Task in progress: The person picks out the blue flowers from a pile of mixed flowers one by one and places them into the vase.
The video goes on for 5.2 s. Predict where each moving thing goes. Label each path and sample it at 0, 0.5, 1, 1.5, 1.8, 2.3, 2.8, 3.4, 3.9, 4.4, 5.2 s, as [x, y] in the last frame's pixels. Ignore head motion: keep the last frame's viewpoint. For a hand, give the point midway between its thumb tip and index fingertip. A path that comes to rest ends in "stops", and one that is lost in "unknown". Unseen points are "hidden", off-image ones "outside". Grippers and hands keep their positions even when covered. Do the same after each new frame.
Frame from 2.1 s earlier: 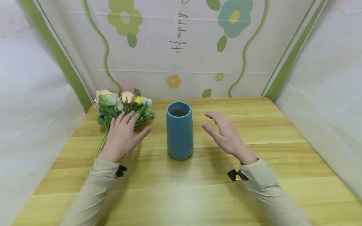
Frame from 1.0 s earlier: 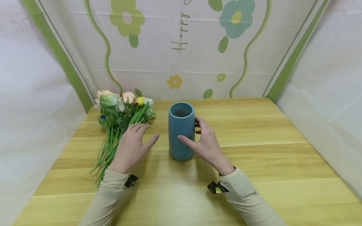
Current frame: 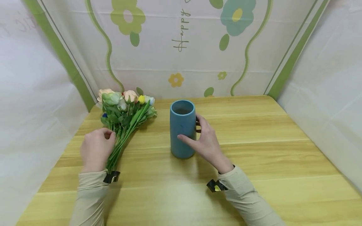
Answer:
yellow tulip: [132, 116] [132, 116] [132, 116] [132, 116] [132, 118] [132, 118] [138, 115] [161, 127] [166, 137] [167, 151] [168, 153]
left hand: [112, 134] [120, 144] [116, 149] [118, 149] [118, 149] [119, 146] [134, 136] [158, 142] [164, 149] [166, 158] [152, 149]

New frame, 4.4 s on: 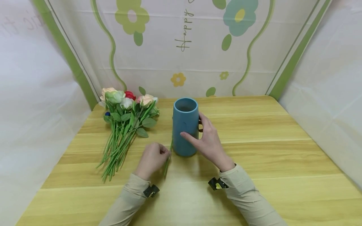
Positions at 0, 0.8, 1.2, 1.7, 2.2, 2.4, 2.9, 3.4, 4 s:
left hand: [169, 156] [155, 147] [123, 139] [121, 148] stops

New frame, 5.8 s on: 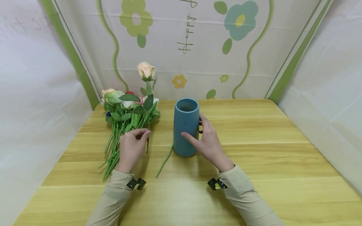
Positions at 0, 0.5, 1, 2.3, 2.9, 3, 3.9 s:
peach rose: [149, 105] [161, 112] [170, 122] [170, 138] stops
left hand: [148, 132] [157, 136] [165, 143] [162, 159] [151, 145] [143, 142] [126, 147]

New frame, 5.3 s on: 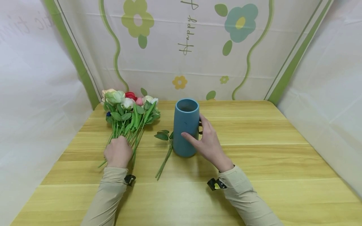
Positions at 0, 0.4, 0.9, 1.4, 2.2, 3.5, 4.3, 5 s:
cream white rose: [140, 119] [139, 118] [137, 117] [137, 113] [161, 113] [170, 140] [168, 143] [168, 143]
light blue tulip: [147, 117] [147, 117] [147, 117] [147, 117] [147, 117] [147, 117] [158, 135] [164, 136]
left hand: [123, 150] [125, 148] [126, 146] [127, 143] [151, 139] [154, 148] [145, 155] [145, 159]

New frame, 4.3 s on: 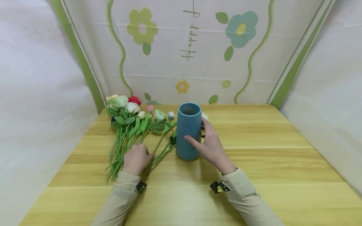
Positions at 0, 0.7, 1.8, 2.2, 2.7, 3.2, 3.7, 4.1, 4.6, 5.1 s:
pink tulip: [142, 129] [142, 129] [142, 129] [140, 130] [143, 121] [159, 118] [168, 130] [170, 137] stops
left hand: [148, 158] [148, 161] [136, 156] [134, 153] [140, 145] [155, 143] [161, 150] [162, 155] [160, 161] [150, 151]

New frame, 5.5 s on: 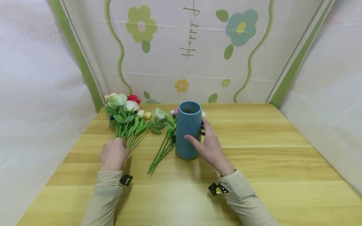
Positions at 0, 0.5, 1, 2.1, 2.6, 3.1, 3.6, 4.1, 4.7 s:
pale green rose: [147, 131] [147, 131] [147, 131] [150, 116] [158, 115] [170, 119] [173, 130] [173, 138] [173, 140]
left hand: [125, 153] [118, 157] [120, 157] [141, 142] [149, 141] [159, 144] [161, 149] [161, 154] [164, 157]

